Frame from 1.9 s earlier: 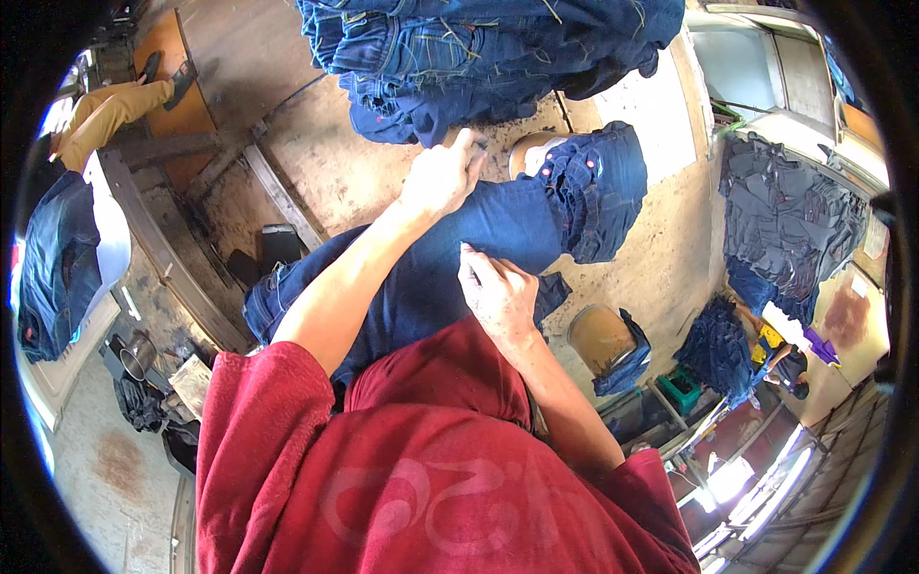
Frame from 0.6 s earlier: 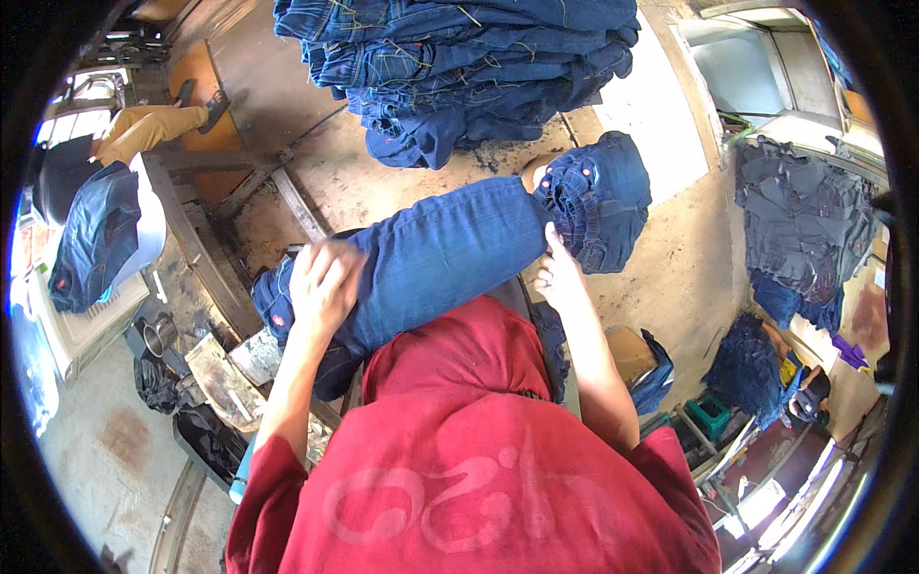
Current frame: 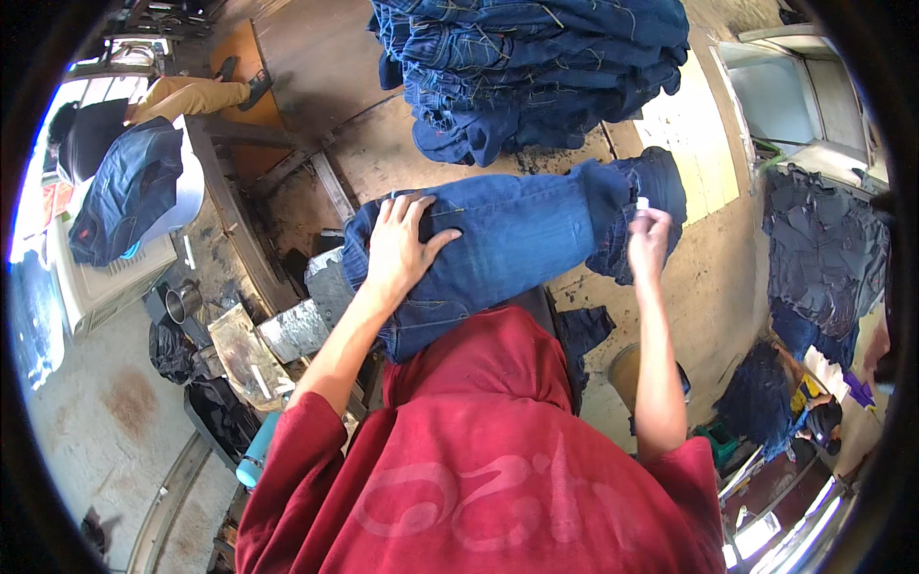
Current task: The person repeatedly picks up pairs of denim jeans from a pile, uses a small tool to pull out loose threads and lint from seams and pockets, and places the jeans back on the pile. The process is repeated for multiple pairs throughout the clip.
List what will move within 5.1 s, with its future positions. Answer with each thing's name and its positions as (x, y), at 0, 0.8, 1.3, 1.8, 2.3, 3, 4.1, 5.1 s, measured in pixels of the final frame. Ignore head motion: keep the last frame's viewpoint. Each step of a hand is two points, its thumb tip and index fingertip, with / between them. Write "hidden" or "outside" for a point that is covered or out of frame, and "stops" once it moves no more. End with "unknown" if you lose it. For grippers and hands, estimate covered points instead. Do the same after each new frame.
blue denim jeans: (481, 251) (451, 258) (446, 259) (444, 256) (443, 260) (449, 259) stops
small white-handled blade tool: (642, 207) (454, 242) (456, 234) (461, 240) (464, 239) (464, 255) (470, 246) (462, 227)
left hand: (454, 235)/(429, 199) (458, 218)/(446, 207) (458, 219)/(444, 210) (459, 215)/(441, 210) (458, 215)/(444, 206) (458, 212)/(448, 198) (457, 209)/(448, 194) (457, 213)/(444, 201)
right hand: (642, 204)/(647, 208) (452, 247)/(453, 241) (454, 243)/(456, 242) (458, 248)/(460, 245) (463, 249)/(464, 248) (460, 261)/(461, 259) (466, 256)/(468, 258) (460, 234)/(461, 235)

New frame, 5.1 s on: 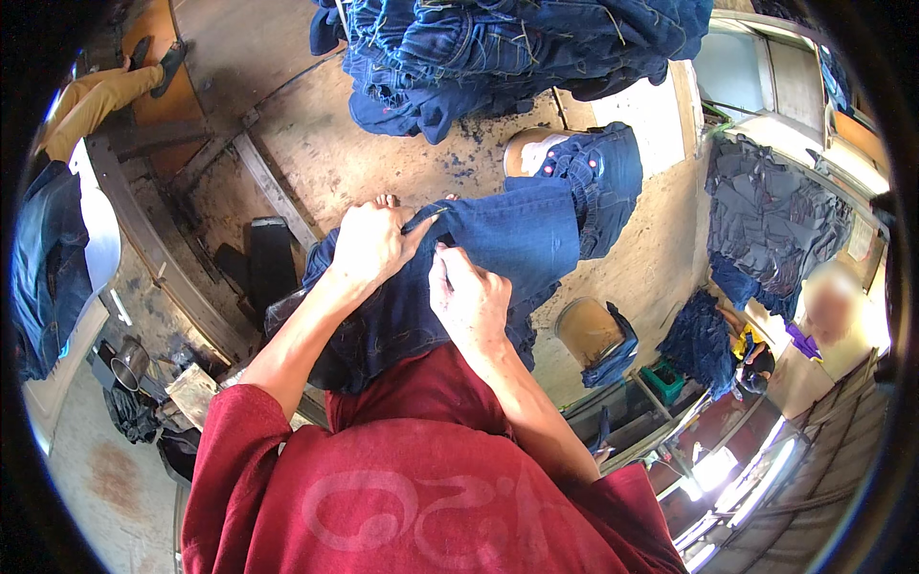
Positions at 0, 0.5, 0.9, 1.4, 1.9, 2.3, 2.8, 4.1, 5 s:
blue denim jeans: (422, 273) (437, 270) (465, 285) (480, 292) (470, 293) (470, 295) (466, 296) (461, 287) (476, 284)
small white-handled blade tool: (442, 250) (533, 276) (565, 282) (546, 318) (538, 315) (530, 348) (467, 374) (483, 337) (574, 236)
left hand: (427, 224)/(410, 208) (361, 314)/(300, 303) (391, 327)/(408, 308) (420, 342)/(430, 315) (405, 355)/(411, 326) (410, 358)/(409, 318) (405, 361)/(407, 324) (405, 361)/(409, 324) (408, 312)/(373, 322)
right hand: (441, 257)/(442, 260) (522, 281)/(524, 265) (562, 289)/(556, 273) (544, 326)/(540, 312) (536, 325)/(532, 309) (530, 352)/(531, 348) (473, 373)/(480, 369) (483, 338)/(493, 338) (549, 246)/(570, 233)

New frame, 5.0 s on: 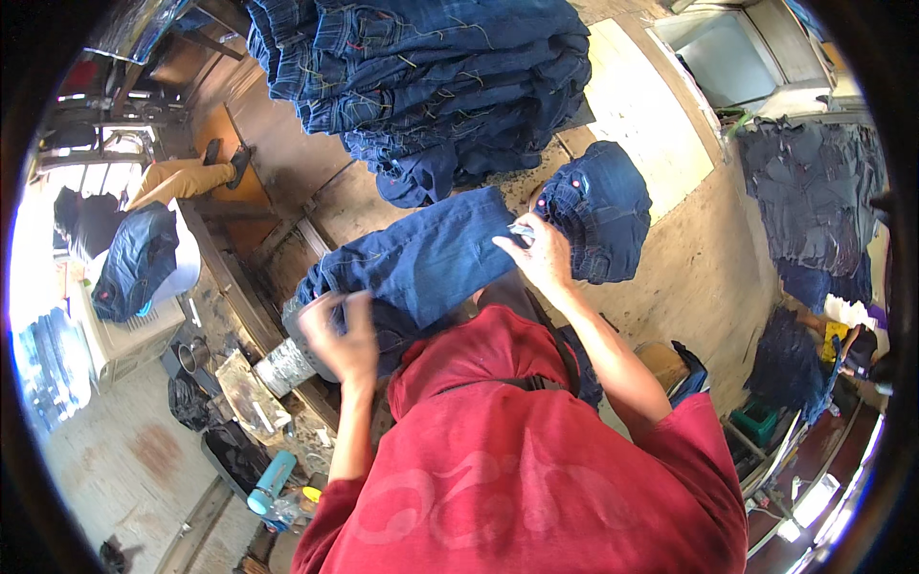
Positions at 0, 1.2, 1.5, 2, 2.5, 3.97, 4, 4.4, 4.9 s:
blue denim jeans: (414, 270) (416, 273) (414, 273) (410, 273) (430, 261) (392, 286) stops
small white-handled blade tool: (520, 231) (514, 244) (514, 250) (513, 253) (545, 244) (454, 296) (448, 297) (388, 294) (389, 301)
left hand: (363, 292)/(335, 294) (460, 258)/(463, 271) (480, 259)/(479, 264) (468, 264)/(472, 272) (397, 307)/(355, 291) (295, 307)/(272, 288) (296, 282)/(268, 261) (406, 222)/(381, 231) (399, 206)/(381, 224)
right hand: (496, 244)/(517, 230) (493, 243)/(502, 248) (495, 250)/(505, 253) (496, 252)/(505, 254) (524, 240)/(532, 251) (452, 302)/(459, 293) (445, 301)/(451, 290) (393, 304)/(389, 296) (393, 305)/(391, 305)

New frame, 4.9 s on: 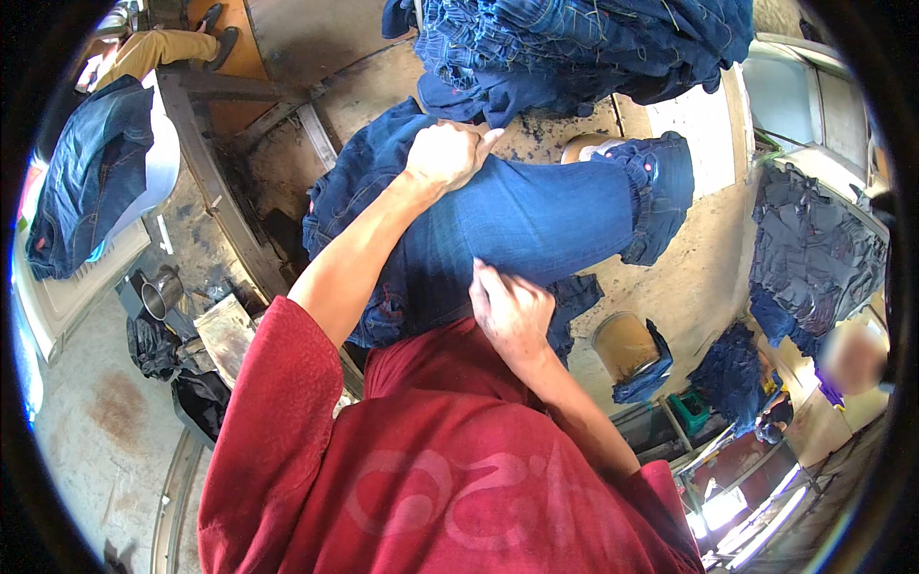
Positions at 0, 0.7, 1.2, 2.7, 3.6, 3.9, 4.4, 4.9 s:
small white-handled blade tool: (478, 265) (480, 249) (483, 255) (514, 239) (534, 264) stops
left hand: (502, 140)/(464, 152) (501, 138)/(465, 156) (502, 141)/(464, 156) (439, 272)/(431, 263) (476, 288)/(483, 294) (480, 285)/(481, 288) (483, 291)/(482, 294) (455, 295)/(463, 293)
right hand: (481, 272)/(482, 273) (482, 262)/(482, 260) (485, 261)/(487, 267) (509, 242)/(522, 237) (505, 264)/(511, 261) (504, 268)/(513, 260) (503, 270)/(512, 264) (508, 265)/(516, 258)

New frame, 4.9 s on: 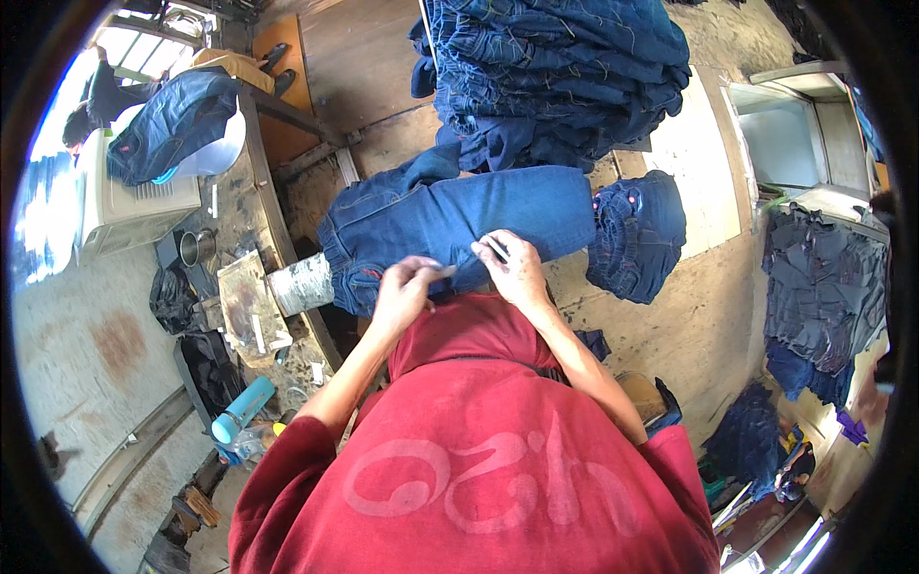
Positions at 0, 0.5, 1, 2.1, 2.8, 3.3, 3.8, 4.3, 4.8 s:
blue denim jeans: (452, 227) (444, 237) (530, 215) outside (557, 1) stops
blue denim jeans: (638, 234) (638, 234) (638, 234) (638, 234) (649, 230) (666, 217) (456, 235) (501, 221) (544, 213)
small white-handled blade tool: (497, 248) (609, 236) (683, 256) (717, 232) (695, 255) (659, 259) (601, 267) (648, 241) (779, 232)
left hand: (431, 267)/(439, 269) (331, 223)/(328, 218) (448, 181)/(439, 165) outside (682, 174)/(669, 172) (632, 158)/(641, 164) (332, 223)/(340, 220) (536, 251)/(550, 222) (589, 262)/(597, 228)
right hand: (478, 245)/(487, 246) (592, 214)/(586, 230) (673, 230)/(672, 240) (707, 217)/(701, 224) (688, 245)/(695, 251) (598, 249)/(619, 238) (584, 245)/(576, 249) (654, 209)/(637, 204) (741, 176)/(752, 218)

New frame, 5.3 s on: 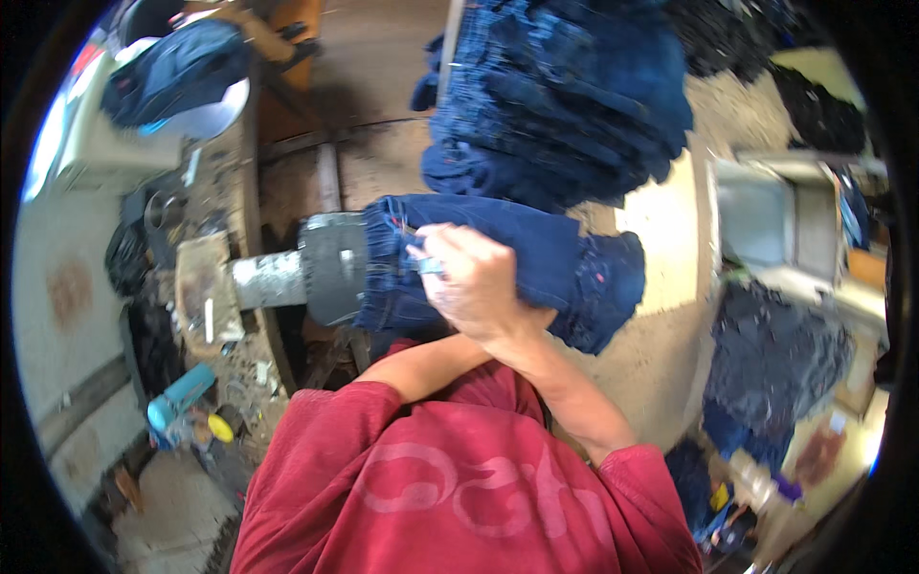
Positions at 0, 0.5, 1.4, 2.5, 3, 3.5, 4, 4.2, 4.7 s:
blue denim jeans: (481, 258) (465, 256) (432, 253) stops
small white-handled blade tool: (428, 267) (724, 282) (472, 245) (472, 253) (476, 239) (478, 241) (479, 244) (479, 255) (507, 246)
left hand: (552, 326)/(562, 294) (397, 268)/(380, 213) (475, 215)/(446, 206) (474, 218)/(447, 212) (475, 220)/(449, 214) (476, 220)/(448, 214) (477, 220)/(450, 214) (476, 220)/(450, 214) (475, 215)/(457, 207)
right hand: (426, 256)/(428, 252) (719, 275)/(708, 286) (470, 256)/(474, 242) (466, 266)/(472, 256) (473, 246)/(475, 238) (476, 247)/(477, 241) (475, 252)/(477, 250) (478, 260)/(478, 258) (504, 255)/(506, 247)

